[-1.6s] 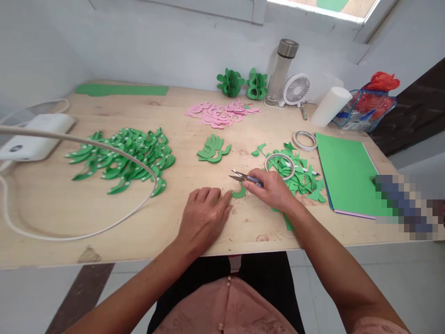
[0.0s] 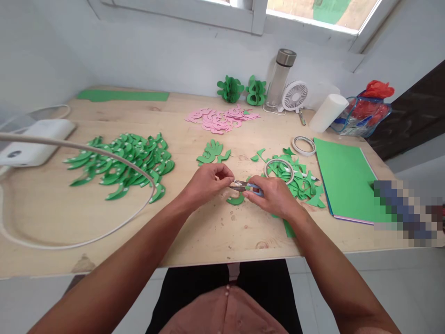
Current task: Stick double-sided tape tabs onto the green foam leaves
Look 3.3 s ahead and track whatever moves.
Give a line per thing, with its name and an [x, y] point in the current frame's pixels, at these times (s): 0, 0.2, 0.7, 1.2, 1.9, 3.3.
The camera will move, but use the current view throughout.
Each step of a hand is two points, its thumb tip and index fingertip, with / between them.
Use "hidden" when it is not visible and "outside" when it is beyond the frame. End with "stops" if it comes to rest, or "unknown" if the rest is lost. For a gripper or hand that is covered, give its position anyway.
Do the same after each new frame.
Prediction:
blue-handled thread snips: [245, 186] [247, 185] [261, 172] [259, 172] [258, 173] [249, 180]
left hand: [234, 179]/[233, 184] [234, 178]/[235, 184] [238, 190]/[239, 194] [239, 194]/[242, 200] stops
right hand: [245, 194]/[249, 191] [245, 193]/[250, 189] [258, 177]/[261, 176] [257, 177]/[260, 175] [257, 177]/[260, 176] [246, 183]/[250, 187]

